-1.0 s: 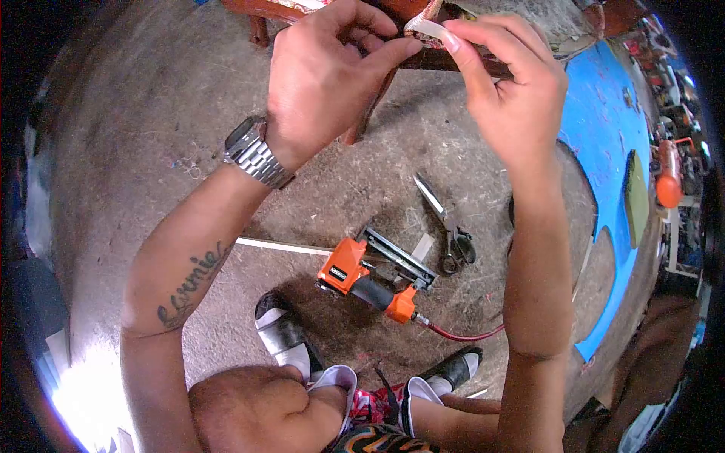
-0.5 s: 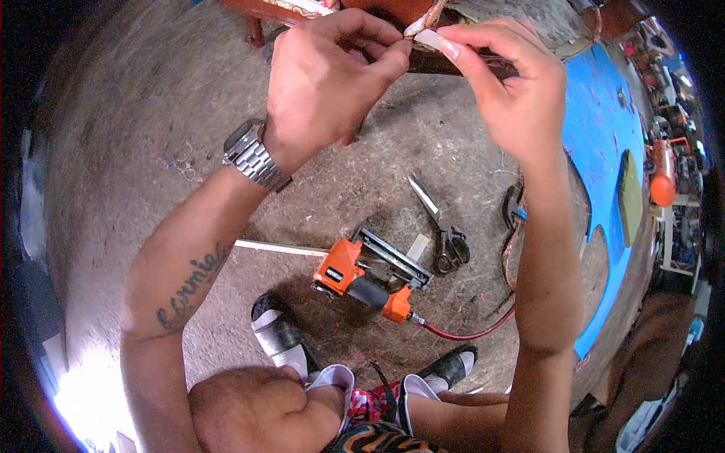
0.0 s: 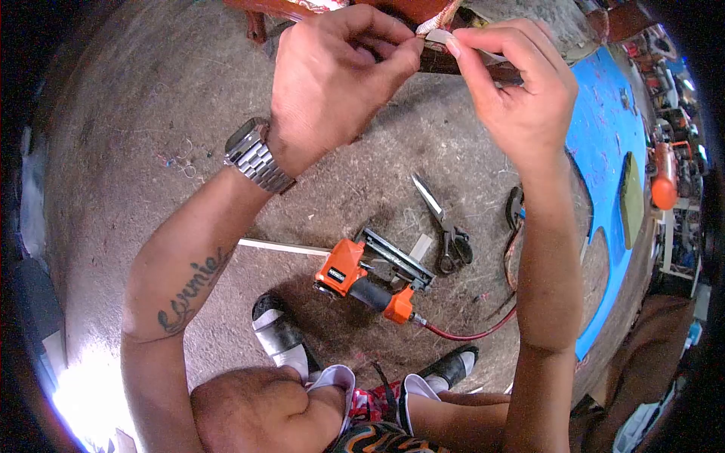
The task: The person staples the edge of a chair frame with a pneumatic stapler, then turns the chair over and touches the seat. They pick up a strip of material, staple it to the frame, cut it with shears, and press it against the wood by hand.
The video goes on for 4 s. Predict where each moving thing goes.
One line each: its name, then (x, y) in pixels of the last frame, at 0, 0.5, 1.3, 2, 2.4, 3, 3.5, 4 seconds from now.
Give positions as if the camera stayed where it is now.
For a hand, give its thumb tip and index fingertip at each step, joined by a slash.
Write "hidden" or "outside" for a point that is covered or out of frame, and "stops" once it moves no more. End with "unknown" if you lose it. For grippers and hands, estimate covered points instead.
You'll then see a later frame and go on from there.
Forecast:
short white strip of material: (438, 37) hidden hidden (488, 54) (475, 48) (464, 41) (441, 38) hidden
left hand: (414, 48)/(398, 42) (421, 34)/outside (409, 38)/outside (438, 32)/outside (444, 38)/outside (432, 38)/outside (402, 46)/outside (420, 39)/outside
right hand: (452, 47)/(463, 34) (456, 42)/(465, 34) (447, 38)/(477, 32) (508, 61)/(509, 39) (492, 56)/(512, 57) (467, 52)/(481, 42) (447, 39)/(466, 47) (446, 41)/(471, 41)

